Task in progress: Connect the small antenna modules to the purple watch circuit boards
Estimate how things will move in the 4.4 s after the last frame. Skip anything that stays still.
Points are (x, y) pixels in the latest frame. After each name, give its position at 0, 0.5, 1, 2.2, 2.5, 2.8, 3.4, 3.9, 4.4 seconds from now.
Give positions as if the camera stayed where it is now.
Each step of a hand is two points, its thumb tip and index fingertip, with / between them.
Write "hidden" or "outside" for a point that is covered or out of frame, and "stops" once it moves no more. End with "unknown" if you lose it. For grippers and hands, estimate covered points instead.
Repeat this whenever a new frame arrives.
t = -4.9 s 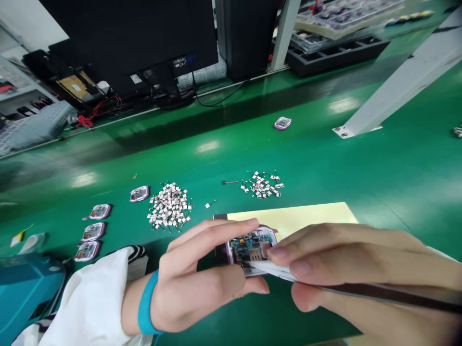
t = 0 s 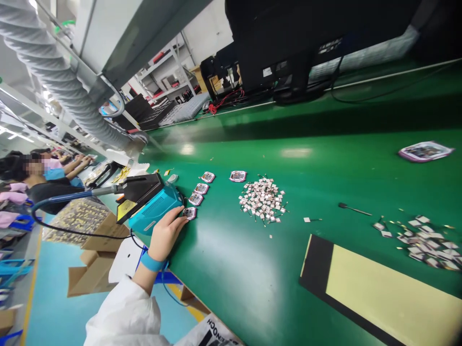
purple watch circuit board: (189, 213) hidden hidden (207, 213) stops
purple watch circuit board: (238, 176) (240, 174) (424, 304) outside hidden hidden hidden hidden hidden
left hand: (187, 223)/(187, 221) (241, 176)/(243, 165) (396, 319)/outside outside outside outside unknown

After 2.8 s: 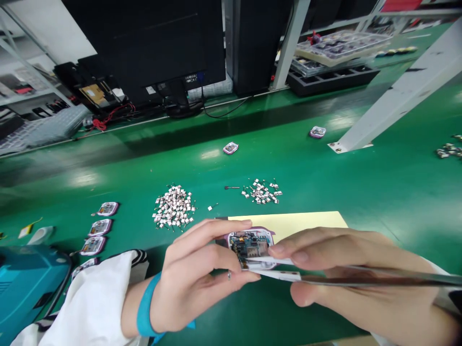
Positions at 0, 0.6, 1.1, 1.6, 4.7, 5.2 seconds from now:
metal tweezers with white tips: (350, 279) (333, 276) (338, 301) (335, 303) (348, 185) (445, 267)
purple watch circuit board: (251, 250) (252, 251) (255, 251) (254, 252) hidden (140, 189)
purple watch circuit board: (230, 148) (230, 148) (230, 148) (230, 148) (246, 188) (273, 232)
left hand: (254, 276)/(242, 274) (255, 289)/(245, 273) (263, 287)/(249, 261) (265, 290)/(254, 259) (244, 190)/(238, 151) (260, 243)/(274, 204)
right hand: (283, 294)/(291, 271) (334, 295)/(298, 272) (306, 308)/(297, 292) (298, 309)/(308, 325) (306, 200)/(304, 184) (320, 260)/(325, 249)

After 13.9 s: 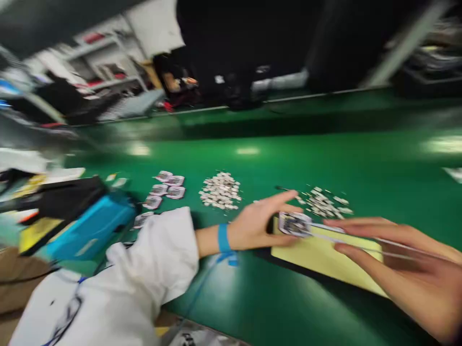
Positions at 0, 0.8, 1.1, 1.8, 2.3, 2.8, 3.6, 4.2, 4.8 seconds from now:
metal tweezers with white tips: (383, 248) (427, 308) (411, 265) (415, 259) (393, 244) (397, 245) (407, 267) (403, 265) (402, 270)
purple watch circuit board: (295, 224) (300, 230) (304, 233) (305, 234) (301, 228) (301, 229) stops
left hand: (302, 245)/(309, 202) (302, 245)/(306, 236) (306, 250)/(294, 237) (306, 256)/(292, 241) (302, 249)/(296, 240) (304, 252)/(299, 240) (305, 252)/(295, 235) (307, 254)/(298, 234) (308, 256)/(297, 235)
right hand: (338, 244)/(341, 235) (331, 264)/(327, 258) (328, 254)/(344, 244) (330, 252)/(344, 243) (328, 246)/(338, 236) (334, 244)/(352, 239) (329, 257)/(338, 246) (326, 256)/(341, 249) (327, 259)/(338, 251)

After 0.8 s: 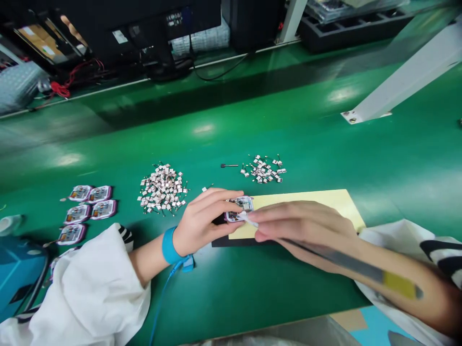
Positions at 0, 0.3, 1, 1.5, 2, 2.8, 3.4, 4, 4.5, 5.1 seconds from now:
metal tweezers with white tips: (328, 255) (316, 219) (318, 213) (303, 202) (305, 203) (313, 222) (310, 222) (310, 227) (308, 223) (318, 236)
purple watch circuit board: (239, 209) (240, 212) (241, 213) (238, 208) (238, 209) (237, 210) (237, 212) (236, 214) (234, 214) (236, 218)
left hand: (243, 223)/(244, 213) (245, 229)/(232, 222) (246, 234)/(229, 227) (242, 229)/(234, 223) (244, 232)/(237, 222) (246, 230)/(233, 218) (246, 234)/(234, 217) (246, 236)/(233, 219) (245, 235)/(232, 222) (247, 242)/(232, 223)
right hand: (264, 237)/(255, 238) (259, 229)/(267, 218) (261, 226)/(266, 217) (258, 221)/(263, 210) (262, 218)/(273, 210) (261, 231)/(262, 224) (259, 231)/(264, 226) (260, 234)/(261, 230) (260, 231)/(264, 228) (263, 236)/(268, 240)

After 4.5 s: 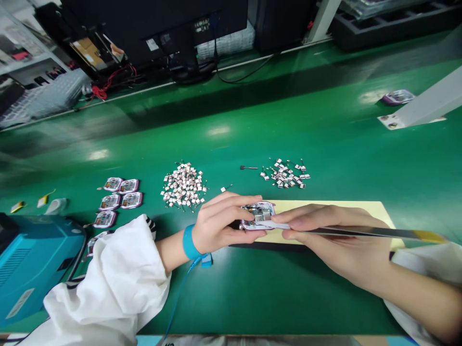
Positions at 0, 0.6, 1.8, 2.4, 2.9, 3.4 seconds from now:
metal tweezers with white tips: (343, 232) (356, 246) (358, 240) (361, 252) (358, 247) (356, 241)
right hand: (285, 235)/(293, 231) (289, 240)/(297, 243) (288, 238)/(295, 233) (293, 242)/(289, 242) (292, 239)/(290, 241) (287, 236)/(291, 238)

